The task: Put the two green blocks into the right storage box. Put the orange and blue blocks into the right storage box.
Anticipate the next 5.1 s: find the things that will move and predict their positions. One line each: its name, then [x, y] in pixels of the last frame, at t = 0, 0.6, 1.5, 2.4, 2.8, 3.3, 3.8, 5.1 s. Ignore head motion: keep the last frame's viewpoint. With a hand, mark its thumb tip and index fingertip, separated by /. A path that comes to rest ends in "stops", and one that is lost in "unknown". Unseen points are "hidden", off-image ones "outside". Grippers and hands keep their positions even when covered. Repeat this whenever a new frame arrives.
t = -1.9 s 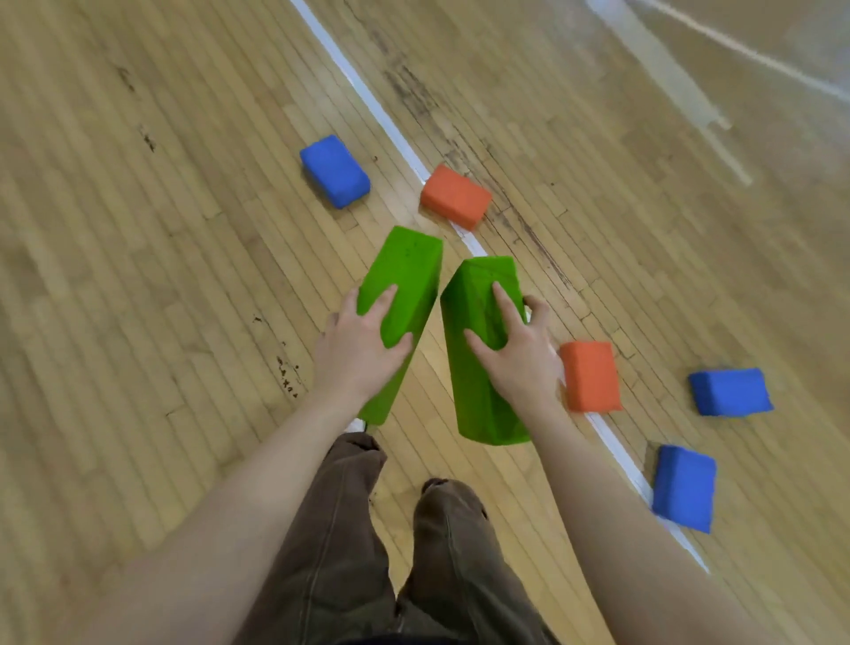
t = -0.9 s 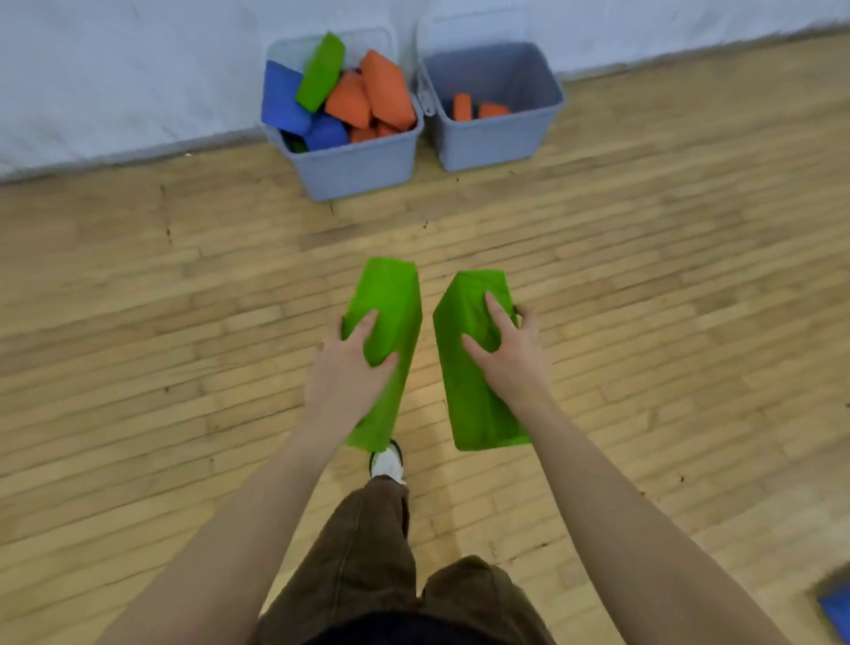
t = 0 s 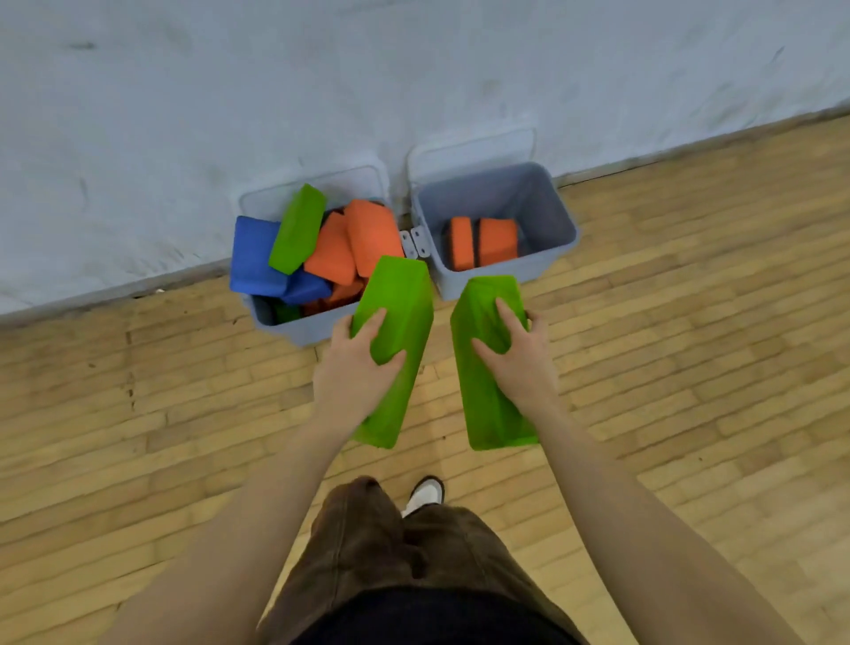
green foam block: [393, 343] [410, 236] [442, 224] [442, 224] hidden hidden hidden hidden
green foam block: [494, 362] [489, 243] [483, 224] [483, 224] hidden hidden hidden hidden
left hand: [404, 346]/[379, 301] [422, 164]/[406, 143] [463, 135]/[457, 140] [559, 372]/[544, 372] outside outside outside outside
right hand: [476, 339]/[503, 298] [469, 160]/[489, 139] [515, 143]/[516, 144] [586, 494]/[582, 491] outside outside outside outside

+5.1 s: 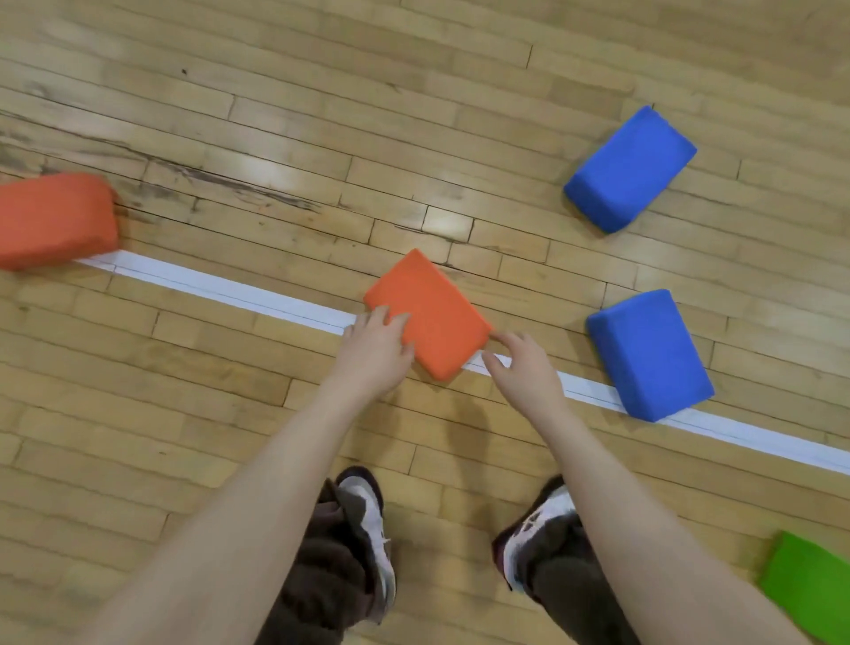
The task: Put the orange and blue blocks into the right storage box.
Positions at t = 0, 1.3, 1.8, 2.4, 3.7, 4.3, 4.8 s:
orange foam block: [428, 314] [447, 320] [544, 313] [554, 307] [508, 311] [318, 364] hidden
blue foam block: [649, 354] [649, 354] [649, 354] [651, 348] [566, 351] [562, 400] hidden
left hand: [410, 338]/[405, 309] [456, 326]/[457, 292] [563, 325]/[559, 299] [578, 315]/[581, 282] [515, 338]/[517, 287] [370, 433]/[266, 277] unknown
right hand: [484, 351]/[488, 331] [485, 336]/[482, 311] [605, 338]/[630, 312] [631, 332]/[650, 313] [543, 349]/[570, 314] [487, 408]/[525, 224] unknown

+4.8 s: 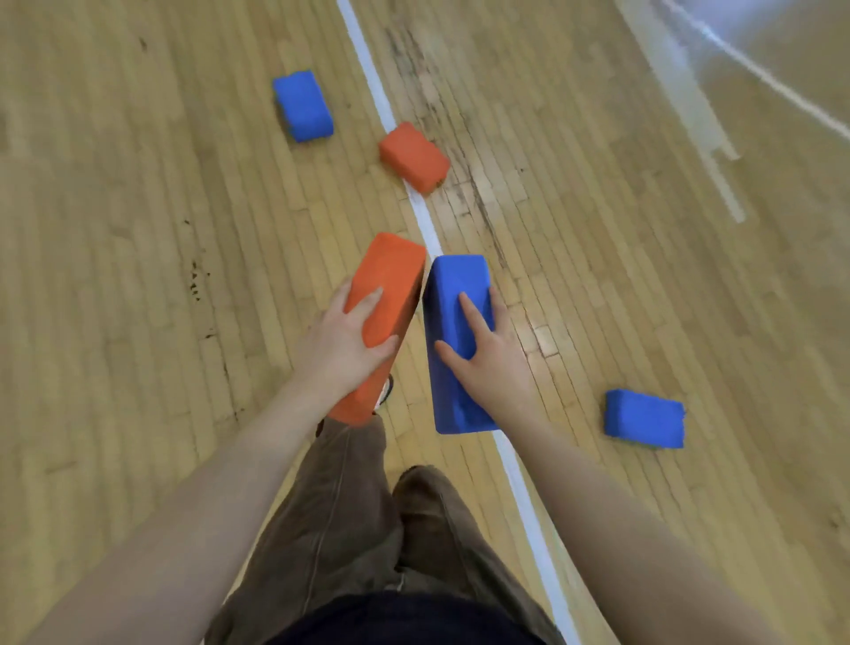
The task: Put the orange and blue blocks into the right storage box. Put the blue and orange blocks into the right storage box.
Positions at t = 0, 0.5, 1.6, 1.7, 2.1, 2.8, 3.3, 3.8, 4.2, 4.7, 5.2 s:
orange foam block: [379, 319] [172, 558] outside outside outside outside outside outside outside outside hidden
blue foam block: [461, 343] [200, 482] outside outside outside outside outside outside outside outside hidden
left hand: [397, 332]/[377, 280] outside outside outside outside outside outside outside outside outside outside
right hand: [439, 339]/[466, 288] [82, 624]/[36, 553] outside outside outside outside outside outside outside outside outside

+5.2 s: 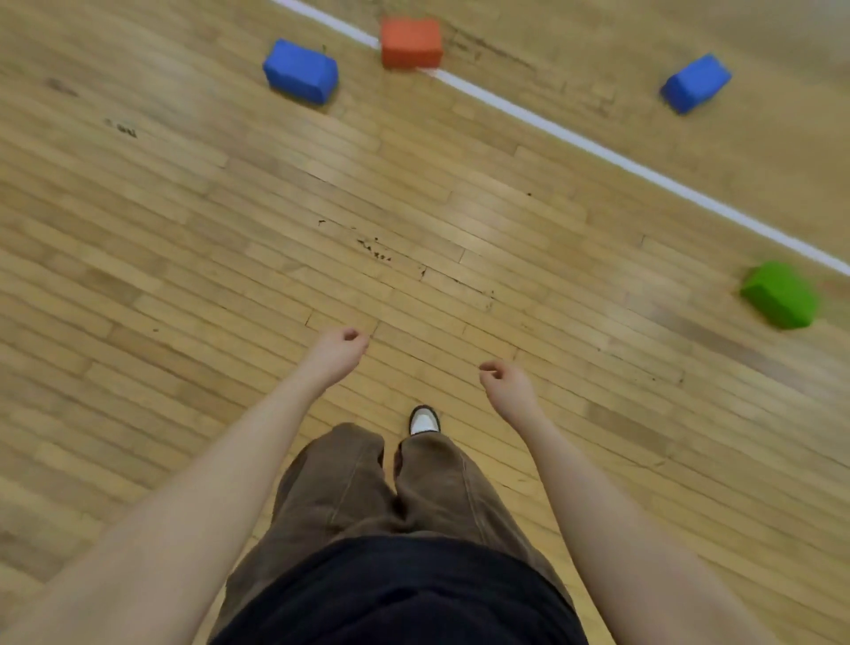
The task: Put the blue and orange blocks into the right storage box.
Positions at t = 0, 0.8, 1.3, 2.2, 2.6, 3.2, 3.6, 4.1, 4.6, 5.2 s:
blue foam block: [300, 72] [300, 72] [300, 72] [300, 72] [297, 75] [302, 51] [330, 27] [346, 25] [333, 35] [333, 44]
orange foam block: [412, 43] [412, 43] [412, 43] [412, 43] [412, 43] [412, 43] [412, 43] [413, 41] [392, 54] [386, 69]
left hand: [366, 335]/[369, 346] [191, 84]/[198, 96] outside [301, 51]/[300, 40] [302, 63]/[298, 42] [301, 35]/[303, 27] [333, 26]/[326, 14] [349, 23]/[342, 4] [336, 30]/[328, 14] [336, 43]/[328, 27]
right hand: [484, 371]/[480, 367] [295, 33]/[299, 45] outside [312, 58]/[323, 49] [309, 65]/[316, 53] [316, 45]/[316, 28] [355, 30]/[363, 15] [382, 44]/[394, 33] [369, 69]/[372, 56] [366, 68]/[387, 84]

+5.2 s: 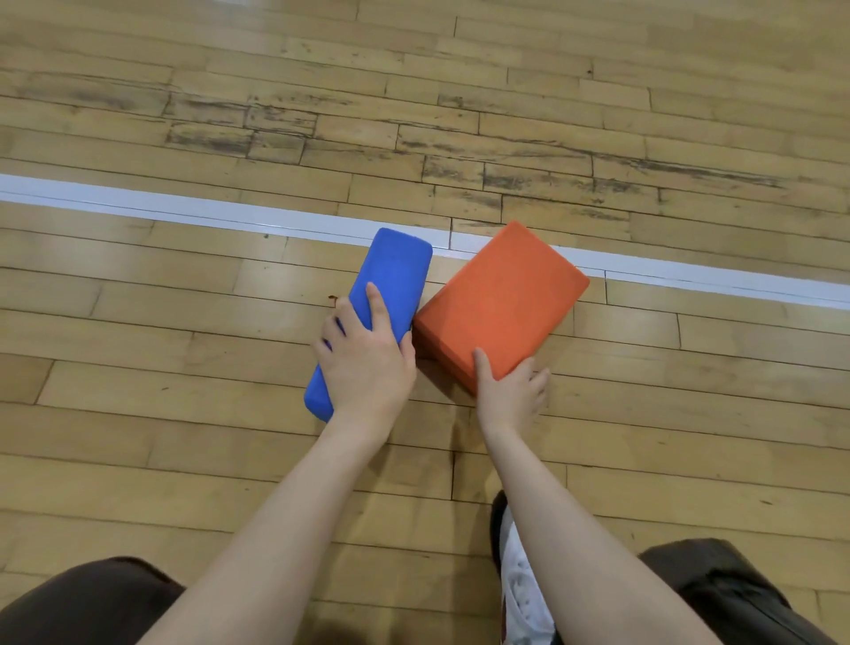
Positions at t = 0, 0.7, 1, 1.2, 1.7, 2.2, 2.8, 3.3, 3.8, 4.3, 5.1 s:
blue foam block: [375, 317] [365, 329] [279, 337] [81, 372] hidden hidden hidden hidden hidden hidden hidden
orange foam block: [502, 305] [464, 276] [435, 227] hidden hidden hidden hidden hidden hidden hidden hidden
left hand: [401, 338]/[361, 295] [385, 347]/[350, 294] [274, 328]/[189, 244] unknown
right hand: [482, 348]/[535, 357] [452, 316]/[492, 268] [445, 297]/[479, 187] unknown

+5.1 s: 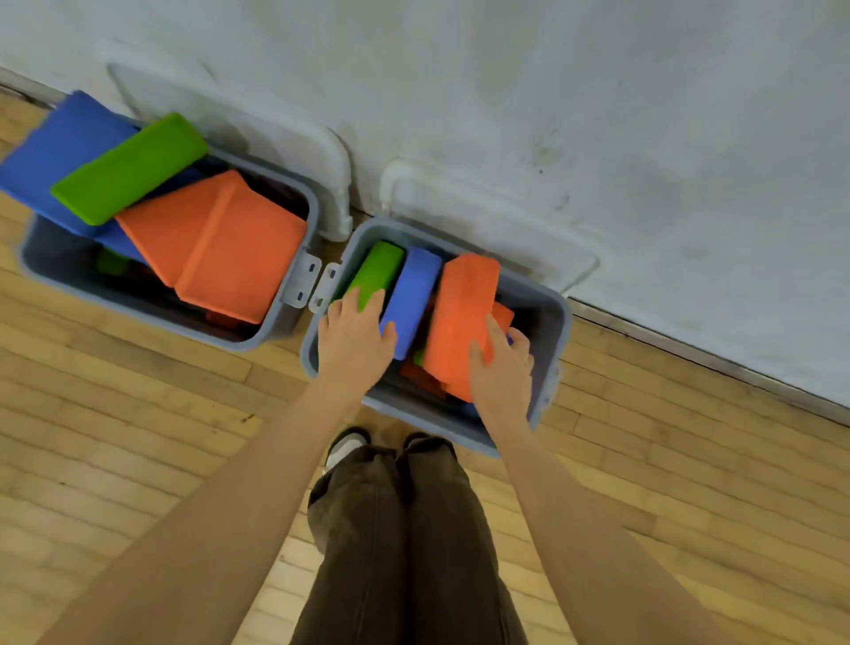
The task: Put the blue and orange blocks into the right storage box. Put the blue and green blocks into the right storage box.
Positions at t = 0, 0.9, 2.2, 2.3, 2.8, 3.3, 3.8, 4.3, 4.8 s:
orange foam block: [462, 323] [325, 573] hidden hidden hidden hidden hidden hidden hidden
left hand: [388, 322]/[374, 288] outside outside outside unknown
right hand: [479, 341]/[491, 313] outside outside outside outside unknown

